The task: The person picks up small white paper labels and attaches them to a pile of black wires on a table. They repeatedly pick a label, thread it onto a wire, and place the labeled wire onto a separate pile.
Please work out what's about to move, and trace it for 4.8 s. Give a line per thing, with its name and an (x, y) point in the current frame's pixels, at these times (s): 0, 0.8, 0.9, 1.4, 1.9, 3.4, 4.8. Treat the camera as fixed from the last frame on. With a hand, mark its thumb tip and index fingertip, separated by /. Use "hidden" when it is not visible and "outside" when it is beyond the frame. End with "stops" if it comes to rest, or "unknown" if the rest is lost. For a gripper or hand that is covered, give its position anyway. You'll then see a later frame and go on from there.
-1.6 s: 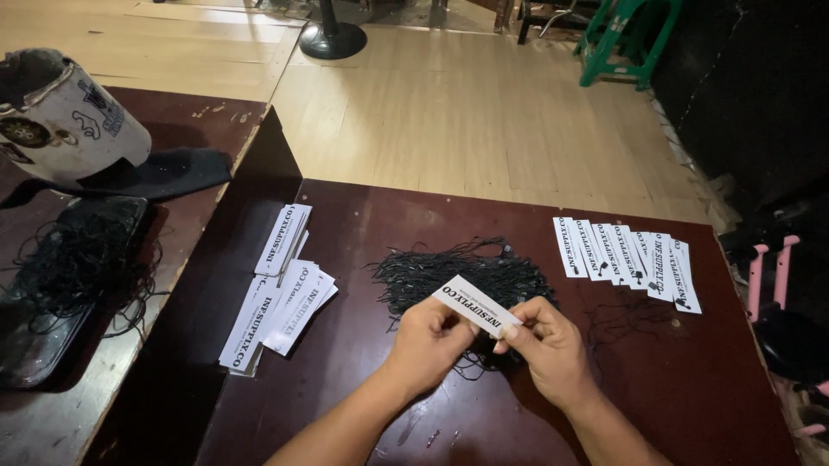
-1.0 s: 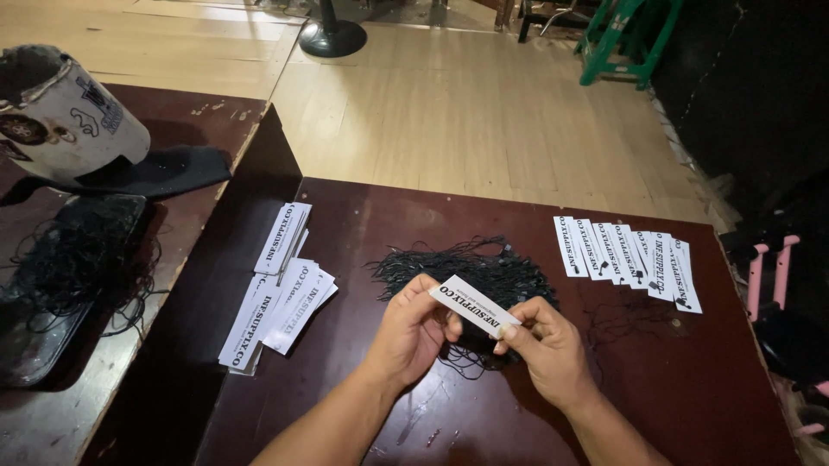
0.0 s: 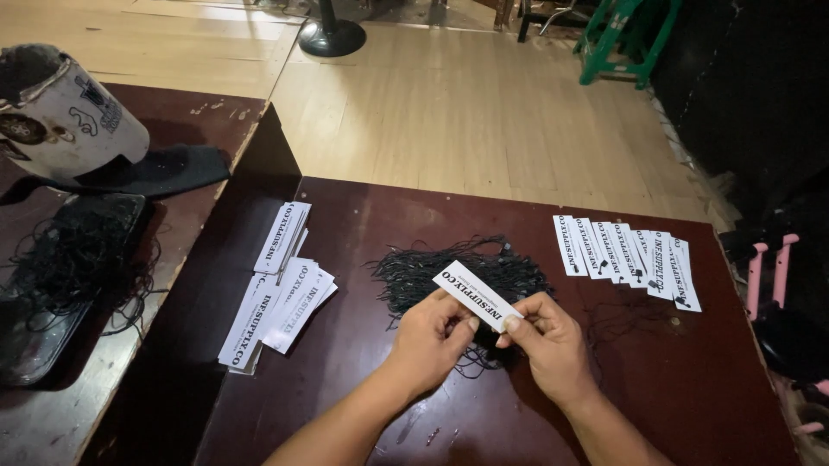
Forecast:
white paper label: (478, 296) (483, 292) (492, 287) (536, 260) (539, 256) (702, 264) (686, 274)
black tag string: (487, 330) (476, 327) (480, 324) (500, 327) (517, 333) (648, 319) hidden
left hand: (471, 322)/(468, 328) (457, 304)/(454, 317) (456, 304)/(452, 317) (481, 339)/(474, 344) (488, 360)/(488, 362) (507, 373)/(513, 366) (483, 334)/(490, 326)
right hand: (507, 319)/(507, 320) (495, 329)/(499, 333) (502, 324)/(504, 325) (533, 299)/(535, 302) (555, 290)/(559, 295) (707, 294)/(712, 288) (607, 295)/(601, 291)

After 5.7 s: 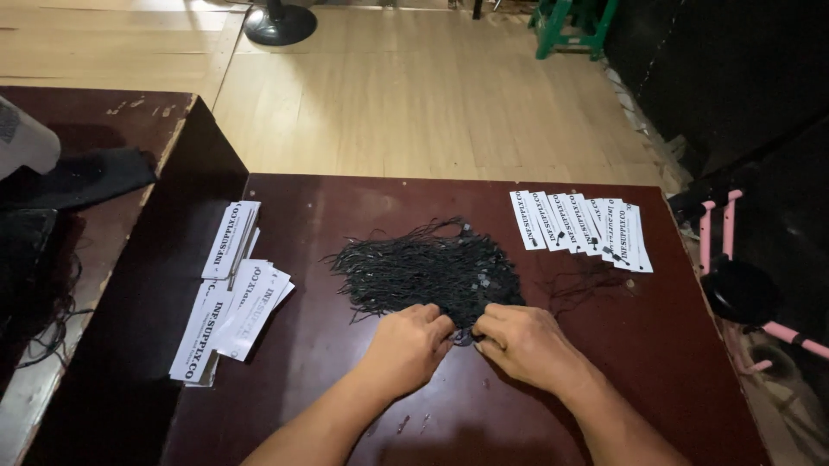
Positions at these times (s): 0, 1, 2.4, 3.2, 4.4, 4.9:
black tag string: hidden hidden (459, 336) (460, 330) (463, 318) (466, 306)
left hand: (449, 335)/(440, 340) (459, 344)/(458, 345) (456, 346)/(446, 339) (453, 324)/(440, 332) (452, 319)/(448, 323) (432, 299)/(427, 306)
right hand: (481, 340)/(483, 336) (483, 336)/(498, 344) (472, 334)/(478, 339) (477, 326)/(467, 328) (479, 317)/(475, 320) (503, 305)/(502, 315)

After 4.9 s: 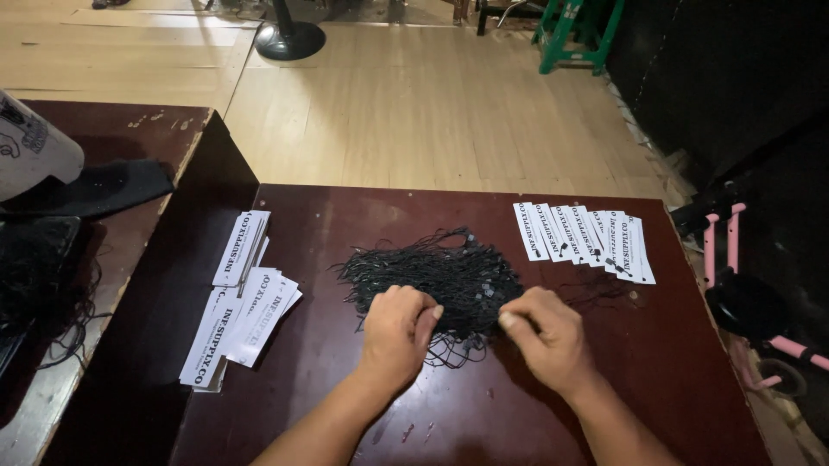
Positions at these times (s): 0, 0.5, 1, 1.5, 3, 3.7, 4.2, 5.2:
white paper label: (260, 321) (260, 321) (260, 321) (260, 321) (260, 321) (260, 321) (260, 321) (256, 293)
black tag string: (470, 315) (465, 346) (472, 321) (461, 328) (458, 345) (459, 346) (459, 344) (435, 351)
left hand: (437, 308)/(432, 315) (459, 335)/(461, 340) (450, 317)/(448, 321) (433, 305)/(436, 311) (458, 340)/(447, 350) (458, 342)/(452, 346) (457, 337)/(453, 337) (285, 309)/(270, 305)
right hand: (507, 314)/(506, 324) (470, 347)/(463, 309) (497, 320)/(496, 328) (484, 337)/(484, 348) (461, 343)/(465, 351) (466, 339)/(467, 347) (469, 341)/(469, 344) (442, 350)/(443, 349)

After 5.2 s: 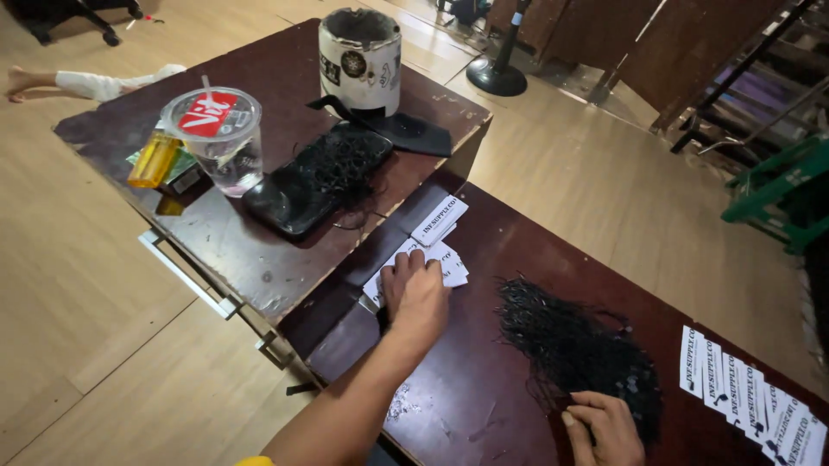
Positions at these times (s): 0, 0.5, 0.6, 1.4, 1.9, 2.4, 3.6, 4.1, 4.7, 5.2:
white paper label: (440, 265) (434, 255) (438, 253) (546, 341) (607, 393) (584, 413) (574, 434) (573, 434) (571, 430) (566, 429)
black tag string: (560, 408) (559, 407) (557, 407) (574, 405) (614, 408) (610, 412) (601, 400) stops
left hand: (446, 290)/(438, 280) (440, 269)/(430, 260) (441, 271)/(432, 262) (533, 353)/(550, 344) (582, 399)/(618, 393) (597, 408)/(611, 404) (589, 399)/(586, 404) stops
right hand: (568, 411)/(567, 411) (567, 411)/(568, 407) (565, 411)/(566, 409) (584, 406)/(581, 407) (626, 406)/(624, 405) (619, 407)/(615, 409) (606, 408)/(599, 410) (604, 407)/(600, 411) (605, 409)/(601, 412) (594, 413)/(602, 402)

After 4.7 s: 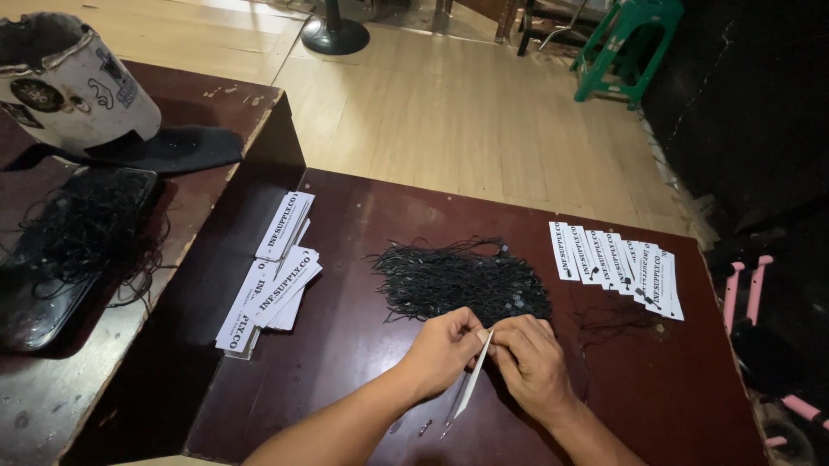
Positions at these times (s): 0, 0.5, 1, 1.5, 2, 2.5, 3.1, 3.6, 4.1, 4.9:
white paper label: (473, 374) (468, 375) (466, 378) (474, 345) (538, 296) (549, 290) (587, 276) (637, 270) (663, 269) (646, 265)
black tag string: (491, 335) (489, 334) (488, 338) (479, 327) (477, 303) (489, 311) (556, 328) (597, 328) (592, 337) (589, 339)
left hand: (485, 334)/(481, 344) (482, 332)/(478, 341) (474, 330)/(476, 335) (452, 299)/(450, 306) (418, 270)/(413, 278) (447, 288)/(442, 294) (503, 370)/(515, 344) (506, 387)/(523, 352) (509, 372)/(517, 330) (510, 375)/(517, 332)
right hand: (496, 339)/(493, 344) (491, 345)/(493, 332) (492, 346)/(490, 343) (495, 342)/(494, 346) (534, 323)/(532, 319) (540, 318)/(536, 318) (586, 308)/(576, 315) (627, 297)/(628, 317) (657, 294)/(651, 296) (629, 293)/(631, 286)

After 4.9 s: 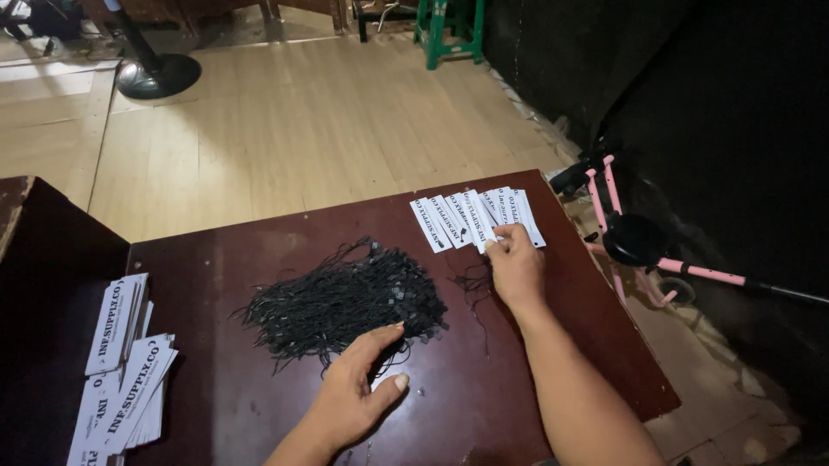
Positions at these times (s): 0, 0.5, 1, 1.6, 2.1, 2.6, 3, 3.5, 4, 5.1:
left hand: (403, 376)/(401, 328) (402, 376)/(402, 333) (402, 379)/(403, 338) (387, 365)/(391, 334) (365, 342)/(368, 328) (382, 369)/(374, 369) (383, 355)/(373, 363) (382, 354)/(383, 344) (389, 367)/(397, 358) (395, 370)/(383, 371)
right hand: (493, 244)/(494, 237) (488, 245)/(486, 235) (477, 261)/(478, 255) (453, 269)/(448, 265) (408, 322)/(405, 320) (404, 353)/(402, 353) (416, 347)/(421, 345) (421, 330)/(420, 334) (429, 341)/(421, 345) (421, 344)/(422, 350)

